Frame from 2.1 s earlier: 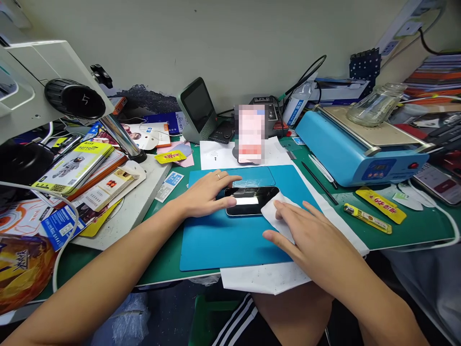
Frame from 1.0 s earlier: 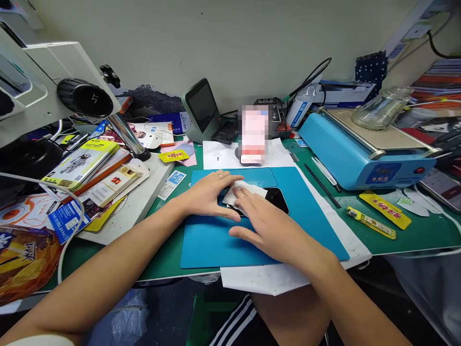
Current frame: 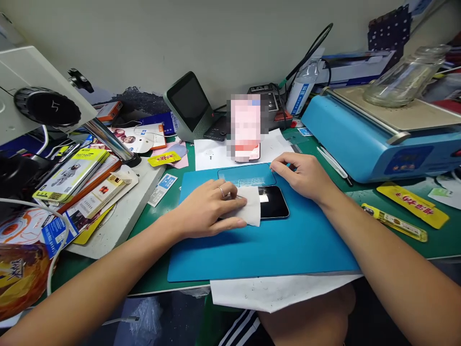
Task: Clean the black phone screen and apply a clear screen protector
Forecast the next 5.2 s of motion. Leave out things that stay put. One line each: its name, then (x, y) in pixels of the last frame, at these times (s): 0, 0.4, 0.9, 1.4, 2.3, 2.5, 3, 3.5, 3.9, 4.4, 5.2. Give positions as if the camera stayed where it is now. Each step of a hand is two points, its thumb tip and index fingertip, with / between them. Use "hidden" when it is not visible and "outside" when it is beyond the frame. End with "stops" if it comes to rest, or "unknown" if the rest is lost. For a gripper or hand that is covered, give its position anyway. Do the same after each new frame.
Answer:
white cleaning cloth: (245, 206) (261, 211) (265, 206) (282, 209) (294, 210) (285, 206) (279, 202) (273, 199) (241, 214) (283, 211) (285, 213)
left hand: (247, 224)/(247, 203) (252, 257)/(266, 210) (263, 256)/(270, 202) (287, 267)/(286, 207) (308, 267)/(296, 206) (296, 257)/(286, 200) unknown

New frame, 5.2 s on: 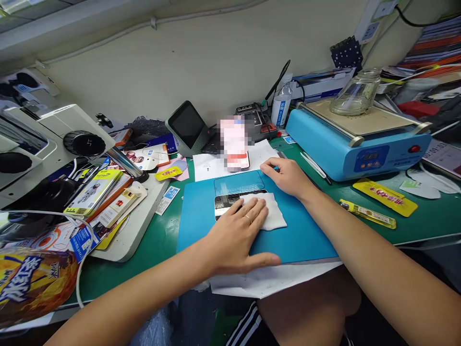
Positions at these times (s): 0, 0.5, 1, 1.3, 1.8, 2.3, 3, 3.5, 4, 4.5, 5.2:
white cleaning cloth: (267, 210) (253, 202) (256, 203) (239, 217) (228, 215) (228, 213) (201, 199) (198, 204) (194, 211) (194, 211) hidden
left hand: (279, 261)/(270, 208) (268, 247)/(257, 200) (271, 253)/(257, 199) (255, 278)/(243, 214) (251, 271)/(231, 211) (245, 251)/(234, 208) (195, 199)/(194, 202) (217, 196)/(222, 180) (219, 184)/(211, 163) (225, 185)/(220, 169) (217, 180)/(217, 188)
right hand: (261, 166)/(261, 174) (260, 166)/(260, 174) (260, 167)/(260, 174) (259, 167)/(259, 174) (258, 167)/(259, 173) (254, 173)/(253, 169) (257, 171)/(253, 173) (266, 171)/(257, 172) (260, 170)/(256, 169) (253, 171)/(253, 175) (257, 168)/(256, 169)

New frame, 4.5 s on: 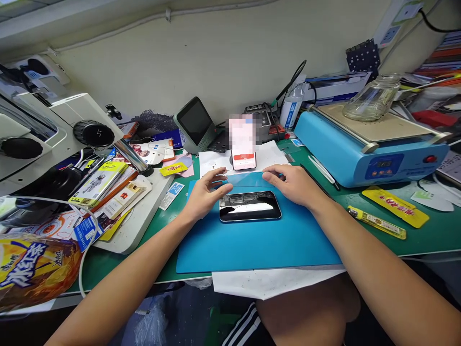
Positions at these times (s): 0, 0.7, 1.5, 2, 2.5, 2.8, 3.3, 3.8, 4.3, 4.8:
clear screen protector: (248, 178) (247, 176) (246, 180) (249, 202) (250, 205) stops
left hand: (233, 184)/(228, 168) (225, 179)/(224, 187) (221, 179)/(224, 187) (231, 224)/(229, 188) (230, 219)/(229, 193) stops
right hand: (262, 173)/(261, 176) (266, 169)/(265, 171) (254, 196)/(249, 167) (257, 216)/(246, 191) (256, 217)/(246, 194) (255, 217)/(246, 194) (256, 217)/(248, 195) (256, 216)/(247, 193) (266, 183)/(263, 186) (258, 199)/(259, 190)

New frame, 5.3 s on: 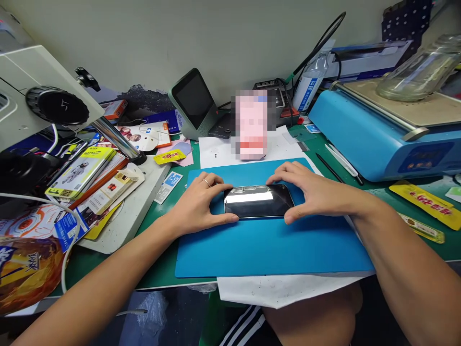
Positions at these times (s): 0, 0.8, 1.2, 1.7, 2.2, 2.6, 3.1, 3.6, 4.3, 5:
white cleaning cloth: hidden hidden hidden hidden (203, 193) (210, 192) (233, 197) (243, 195) (284, 201) (281, 206)
left hand: (239, 218)/(235, 186) (238, 218)/(234, 186) (238, 218)/(236, 186) (239, 219)/(235, 186) (201, 190)/(205, 183) (212, 184)/(211, 186) (232, 212)/(237, 210) (248, 229)/(255, 212) (277, 220)/(295, 199) (243, 221)/(240, 189)
right hand: (281, 220)/(265, 184) (281, 217)/(265, 187) (281, 218)/(265, 187) (279, 217)/(264, 188) (277, 177)/(270, 171) (277, 176)/(273, 172) (278, 174)/(272, 172) (281, 169)/(273, 170) (287, 165)/(275, 170) (273, 244)/(263, 201)

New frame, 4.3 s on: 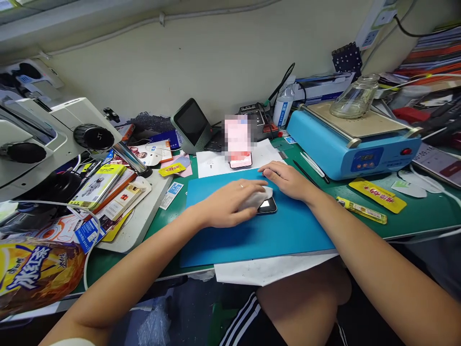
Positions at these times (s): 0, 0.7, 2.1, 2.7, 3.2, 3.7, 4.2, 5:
white cleaning cloth: (259, 196) (260, 202) (269, 209) (265, 193) (263, 193) (232, 193) (224, 196) (263, 191)
black phone: (262, 207) (242, 202) (242, 202) (241, 202) (239, 201) (253, 197) (250, 199) (241, 202)
left hand: (254, 211)/(267, 195) (232, 216)/(229, 192) (232, 216)/(229, 193) (232, 216)/(228, 192) (232, 216)/(227, 192) (224, 213)/(218, 195) (208, 187)/(214, 194) (226, 214)/(221, 195)
right hand: (262, 170)/(257, 175) (256, 232)/(247, 200) (258, 228)/(252, 206) (244, 214)/(255, 186) (243, 216)/(254, 188) (211, 217)/(223, 191) (200, 228)/(214, 194) (240, 211)/(255, 185)

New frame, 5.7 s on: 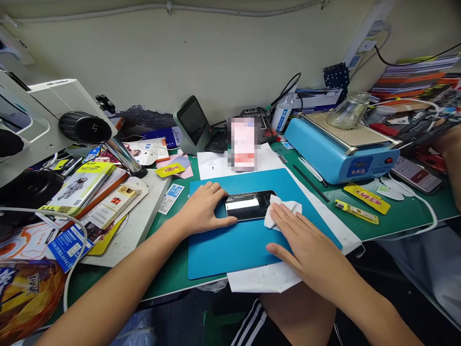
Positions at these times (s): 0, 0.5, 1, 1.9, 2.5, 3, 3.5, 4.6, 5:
white cleaning cloth: (282, 212) (273, 208) (271, 198) (238, 201) (269, 193) (238, 201) (273, 196) (292, 186) (292, 186)
black phone: (251, 207) (250, 207) (250, 206) (261, 204) (250, 207) (262, 204) (252, 207) (242, 206) (258, 198)
left hand: (237, 219)/(228, 201) (237, 219)/(229, 201) (237, 219)/(228, 200) (219, 190)/(223, 196) (220, 190)/(225, 194) (220, 189)/(225, 192) (225, 193)/(227, 200) (216, 189)/(223, 187) (216, 189)/(224, 188)
right hand: (265, 244)/(266, 207) (258, 236)/(256, 204) (257, 215)/(260, 190) (215, 236)/(221, 199) (251, 218)/(263, 186) (218, 248)/(224, 202) (262, 219)/(265, 189) (235, 211)/(233, 197) (215, 221)/(224, 200)

